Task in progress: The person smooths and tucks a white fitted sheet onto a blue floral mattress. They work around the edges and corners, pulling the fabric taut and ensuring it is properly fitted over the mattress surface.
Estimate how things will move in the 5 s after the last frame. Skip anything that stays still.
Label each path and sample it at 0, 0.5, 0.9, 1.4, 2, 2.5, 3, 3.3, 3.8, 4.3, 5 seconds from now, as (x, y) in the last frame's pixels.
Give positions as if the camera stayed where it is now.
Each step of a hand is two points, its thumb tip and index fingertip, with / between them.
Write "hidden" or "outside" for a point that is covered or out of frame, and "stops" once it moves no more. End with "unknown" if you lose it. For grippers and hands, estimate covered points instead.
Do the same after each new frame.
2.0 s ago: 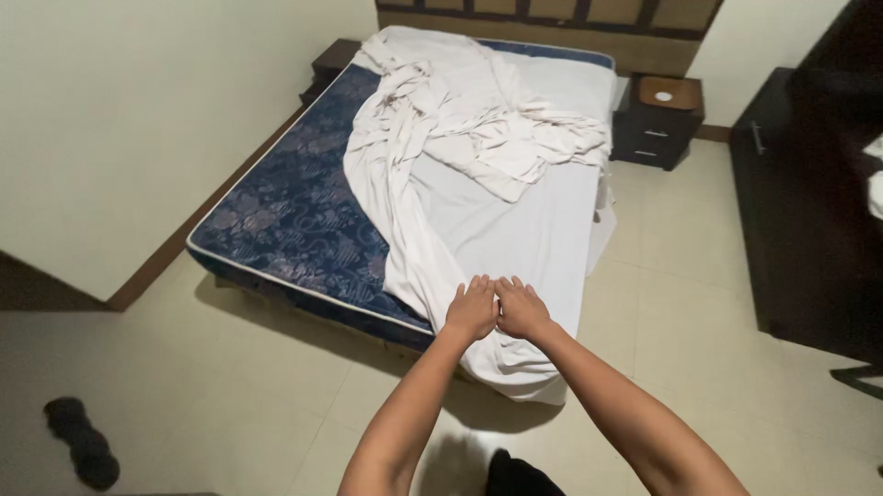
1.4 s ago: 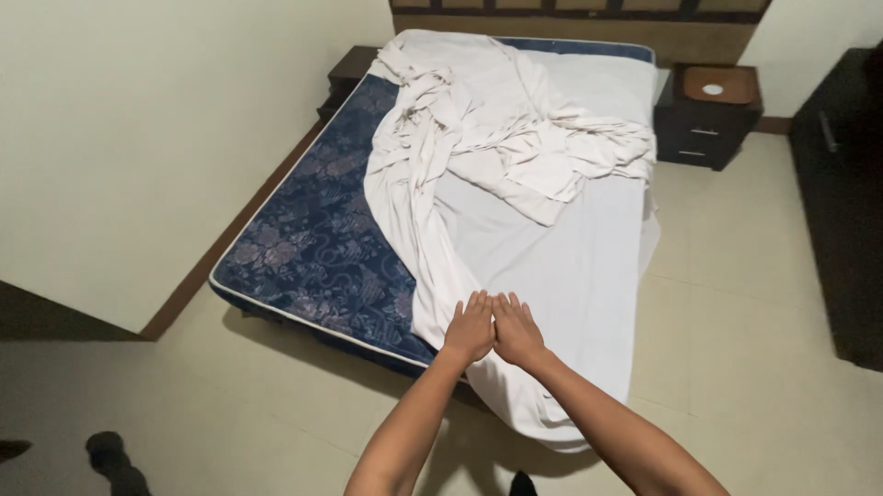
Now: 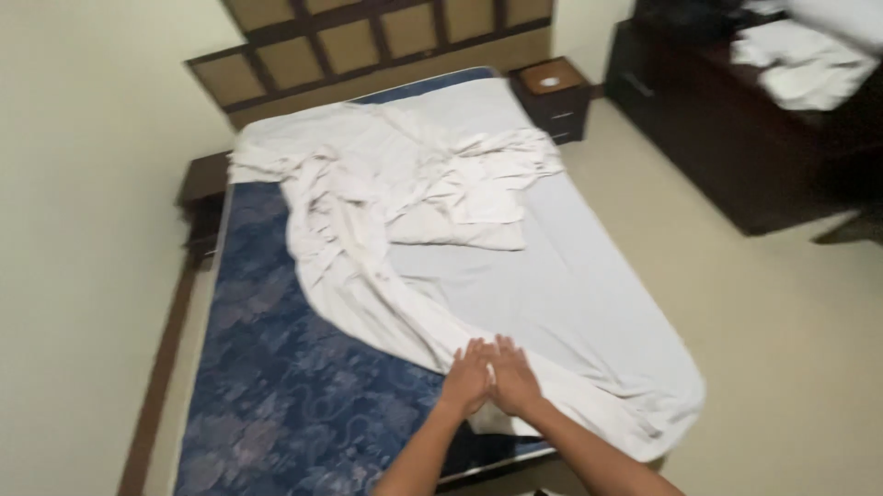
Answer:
white fitted sheet: (455, 262) (455, 262) (455, 262) (455, 262) (455, 308) (445, 299) (441, 304) (443, 311) (450, 306) (452, 277) (470, 299)
left hand: (488, 375)/(490, 348) (435, 374)/(442, 344) (422, 385)/(433, 361) (443, 378)/(455, 349) (461, 359)/(469, 341) (444, 376)/(455, 357) (418, 414)/(428, 396) (414, 411)/(426, 395) (446, 380)/(460, 363) (488, 276)/(500, 260) (492, 324)/(496, 308)
right hand: (489, 382)/(487, 344) (437, 380)/(448, 344) (413, 396)/(438, 364) (435, 388)/(459, 355) (467, 377)/(473, 354) (450, 384)/(458, 359) (428, 427)/(431, 396) (447, 447)/(444, 405) (464, 398)/(466, 374) (520, 292)/(516, 266) (490, 330)/(498, 308)

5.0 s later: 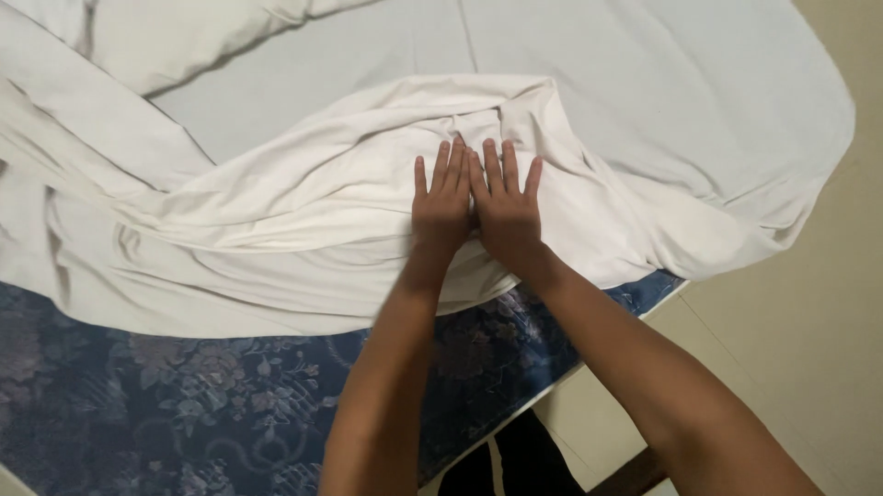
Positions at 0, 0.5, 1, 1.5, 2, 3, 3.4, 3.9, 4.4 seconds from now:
white fitted sheet: (407, 158) (405, 160) (371, 213) (385, 250) (430, 211) (398, 170) (403, 172) (386, 188) (388, 245)
left hand: (473, 187)/(467, 150) (475, 195)/(472, 157) (466, 342)/(469, 298) (469, 370)/(461, 323) (473, 274)/(479, 247) (462, 192)/(468, 134) (457, 183)/(467, 141) (446, 294)/(474, 246) (434, 401)/(452, 371)
right hand: (477, 203)/(475, 154) (487, 203)/(479, 161) (475, 354)/(466, 310) (470, 369)/(482, 321) (496, 293)/(490, 251) (459, 207)/(483, 140) (493, 187)/(486, 143) (493, 301)/(479, 240) (482, 399)/(463, 360)

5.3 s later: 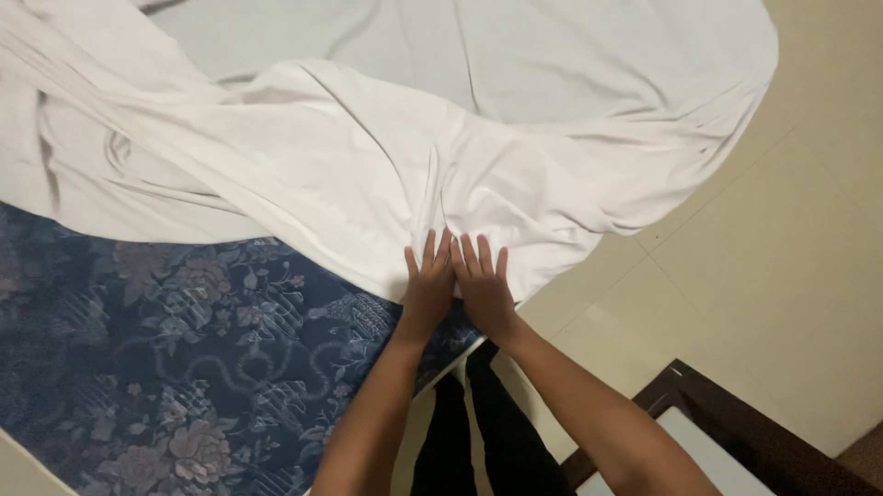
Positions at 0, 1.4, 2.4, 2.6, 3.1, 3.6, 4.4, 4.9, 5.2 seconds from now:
white fitted sheet: (400, 131) (376, 159) (377, 185) (389, 171) (420, 143) (397, 154) (401, 185) (411, 178) (400, 173)
left hand: (453, 272)/(453, 240) (426, 363)/(430, 312) (446, 335)/(432, 285) (454, 269)/(457, 224) (467, 193)/(469, 154) (461, 231)/(462, 196) (451, 275)/(460, 238) (467, 255)/(459, 219) (458, 296)/(452, 256)
right hand: (460, 279)/(456, 242) (433, 365)/(416, 305) (460, 311)/(467, 256) (473, 261)/(471, 208) (489, 194)/(479, 157) (481, 239)/(474, 199) (475, 289)/(470, 241) (472, 250)/(467, 220) (471, 287)/(460, 256)

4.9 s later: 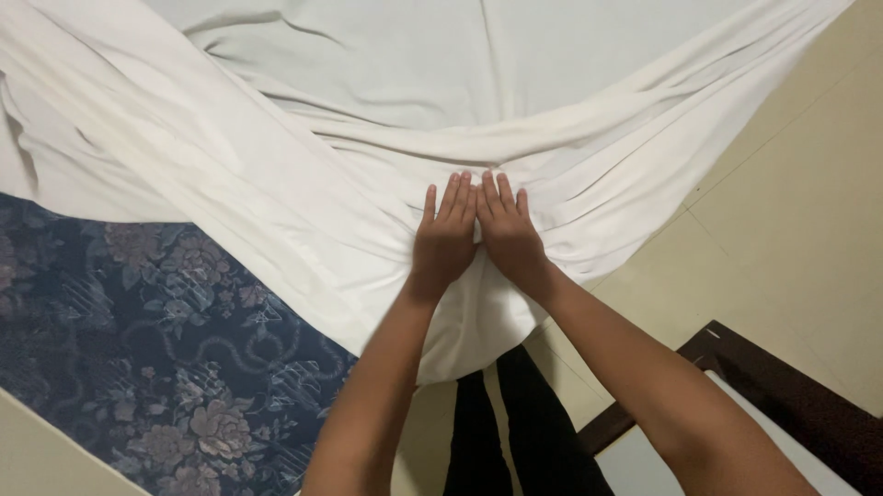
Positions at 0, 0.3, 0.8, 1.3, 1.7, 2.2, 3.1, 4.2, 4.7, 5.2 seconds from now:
white fitted sheet: (414, 138) (401, 133) (376, 147) (387, 169) (413, 141) (418, 144) (394, 181) (373, 175) (382, 197) (391, 184)
left hand: (481, 224)/(472, 183) (473, 271)/(465, 227) (480, 325)/(470, 276) (446, 269)/(434, 219) (455, 236)/(454, 159) (452, 206)/(449, 168) (442, 308)/(432, 263) (349, 314)/(365, 272) (370, 332)/(374, 293) (328, 281)/(348, 247)
right hand: (487, 218)/(481, 184) (488, 260)/(474, 226) (495, 304)/(482, 272) (457, 266)/(470, 205) (454, 239)/(466, 157) (477, 202)/(467, 165) (454, 301)/(452, 258) (400, 313)/(370, 278) (414, 343)/(385, 312) (404, 304)/(372, 266)

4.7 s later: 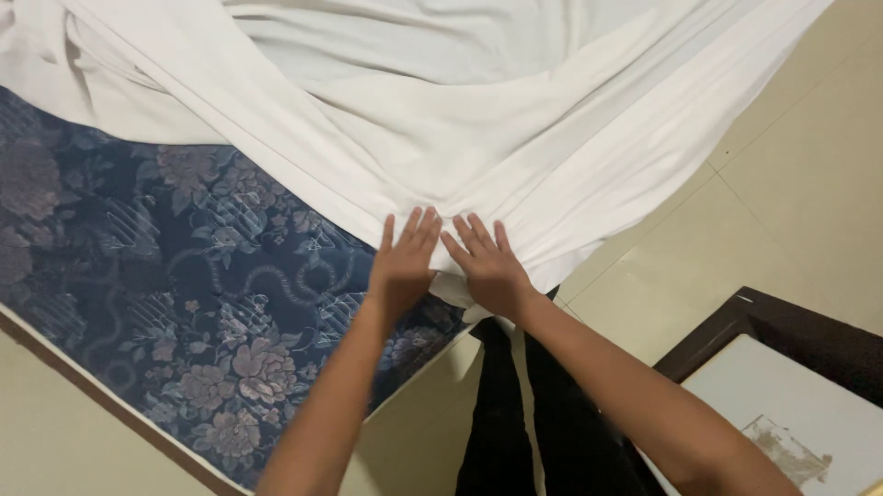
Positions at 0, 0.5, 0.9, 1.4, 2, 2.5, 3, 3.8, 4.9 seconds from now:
white fitted sheet: (448, 110) (455, 102) (445, 76) (450, 85) (430, 91) (413, 124) (411, 123) (413, 120) (434, 94)
left hand: (428, 260)/(436, 215) (383, 210)/(406, 171) (386, 230)/(401, 196) (406, 255)/(413, 223) (429, 243)/(410, 181) (417, 201)/(412, 161) (406, 236)/(406, 204) (429, 279)/(424, 254) (430, 150)/(428, 110)
right hand: (474, 270)/(447, 233) (462, 232)/(432, 189) (462, 253)/(433, 217) (480, 281)/(449, 241) (441, 247)/(444, 183) (425, 200)/(421, 160) (424, 237)/(419, 202) (449, 276)/(439, 246) (452, 148)/(432, 113)

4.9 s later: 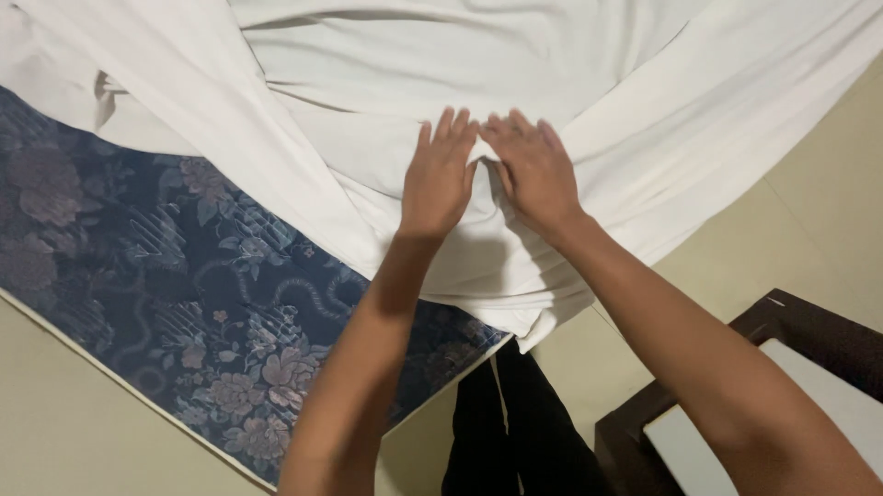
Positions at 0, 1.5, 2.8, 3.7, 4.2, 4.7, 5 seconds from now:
white fitted sheet: (483, 103) (480, 124) (462, 154) (450, 162) (445, 161) (427, 178) (417, 171)
left hand: (474, 163)/(474, 121) (457, 190)/(458, 156) (383, 228)/(403, 195) (390, 301)/(401, 271) (327, 278)/(350, 235) (323, 235)/(339, 203) (320, 253)/(331, 226)
right hand: (500, 163)/(481, 127) (486, 188)/(475, 162) (430, 258)/(416, 214) (452, 324)/(421, 281) (399, 328)/(366, 291) (389, 285)/(354, 247) (392, 299)/(352, 259)

